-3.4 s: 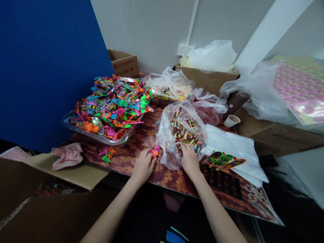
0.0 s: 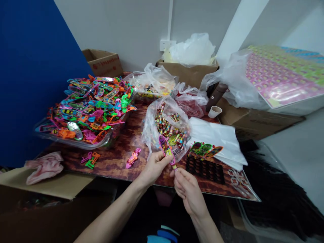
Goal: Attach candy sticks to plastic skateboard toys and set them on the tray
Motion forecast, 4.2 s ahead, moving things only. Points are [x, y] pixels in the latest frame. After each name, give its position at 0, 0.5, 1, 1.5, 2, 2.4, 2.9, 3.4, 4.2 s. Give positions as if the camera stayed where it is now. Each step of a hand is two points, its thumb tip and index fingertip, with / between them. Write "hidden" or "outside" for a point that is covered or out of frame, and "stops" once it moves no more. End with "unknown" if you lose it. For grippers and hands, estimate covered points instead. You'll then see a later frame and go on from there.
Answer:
pink skateboard toy with purple and yellow sticker: [167, 151] [175, 149] [194, 161] [233, 157] [230, 155] [220, 156] [218, 155] [221, 155] [189, 150]
yellow-green wrapped candy stick: [175, 169] [182, 174] [195, 174] [216, 161] [214, 160] [209, 161] [207, 160] hidden hidden
black plastic slotted tray: [205, 169] [205, 169] [205, 169] [205, 169] [205, 169] [205, 169] [205, 169] [196, 168] [181, 167]
left hand: [175, 156]/[172, 164] [183, 157]/[177, 164] [195, 169]/[194, 163] [168, 170]/[167, 169] [164, 174]/[165, 172] [165, 176]/[166, 176] [169, 177]/[171, 177] [212, 154]/[215, 149] [136, 159]/[132, 150]
right hand: [176, 171]/[171, 178] [184, 172]/[178, 176] [196, 177]/[193, 174] [214, 160]/[214, 159] [212, 159]/[211, 159] [209, 161]/[209, 164] [208, 160]/[207, 162] [209, 161]/[207, 158] [194, 162]/[196, 155]

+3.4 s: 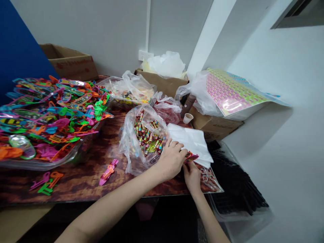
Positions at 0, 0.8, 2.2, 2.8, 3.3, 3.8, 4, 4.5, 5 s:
pink skateboard toy with purple and yellow sticker: [192, 157] [169, 156] [192, 156] stops
pink skateboard toy with green sticker: [108, 172] [110, 168] [106, 173] [118, 174] [110, 167] [112, 166] [110, 167] [113, 162] [117, 164]
multicolored wrapped candy stick: hidden hidden hidden [130, 164] [133, 166] [125, 180] [126, 179] [126, 178] [127, 191]
black plastic slotted tray: [171, 171] [160, 173] [181, 173] stops
left hand: [185, 157]/[188, 152] [112, 172]/[107, 162] [103, 174]/[107, 173] [110, 173]/[114, 167] [120, 167]/[123, 173] [117, 165]/[118, 171] [117, 166]/[119, 173] [123, 167]/[120, 178] [123, 167]/[121, 179]
right hand: [184, 163]/[183, 160] [171, 166]/[173, 159] [146, 152]/[145, 153] [126, 168]/[129, 172] [127, 171]/[128, 165] [122, 184]/[118, 176] [124, 185]/[120, 176] [125, 181]/[125, 184] [128, 184]/[122, 193]

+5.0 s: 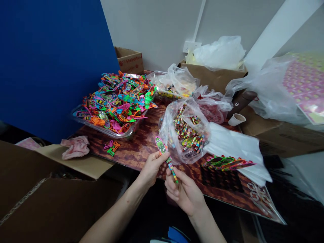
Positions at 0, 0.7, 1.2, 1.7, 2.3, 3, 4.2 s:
pink skateboard toy with green sticker: [163, 148] [167, 148] [173, 146] [314, 182] [255, 168] [250, 170] [240, 166]
multicolored wrapped candy stick: [173, 173] [175, 166] [179, 166] [263, 184] [236, 171] [232, 170] hidden
left hand: [169, 152]/[165, 162] [175, 154]/[170, 163] [182, 155]/[177, 161] [209, 185]/[209, 178] [205, 180]/[210, 173] [204, 175]/[209, 169] [103, 119]/[106, 117]
right hand: [174, 168]/[168, 174] [176, 167]/[172, 176] [178, 168]/[176, 175] [258, 180]/[256, 179] [238, 170]/[237, 170] [236, 170]/[235, 172] [177, 173]/[173, 169]

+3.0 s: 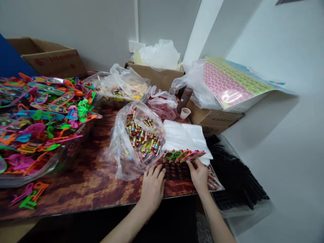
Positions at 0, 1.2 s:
pink skateboard toy with green sticker: [196, 156] [185, 158]
left hand: [163, 177]/[166, 169] outside
right hand: [188, 160]/[188, 161] [134, 189]/[130, 185]

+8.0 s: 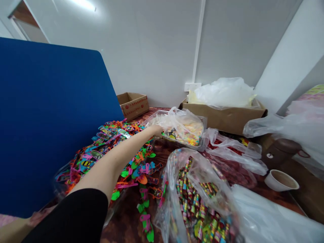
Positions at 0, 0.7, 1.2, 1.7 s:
bunch of colorful skateboard toys: [145, 182] [143, 181] [142, 203] [140, 228]
left hand: [160, 137]/[162, 136] [139, 177]/[148, 170] [158, 227]/[161, 208] outside/[124, 235]

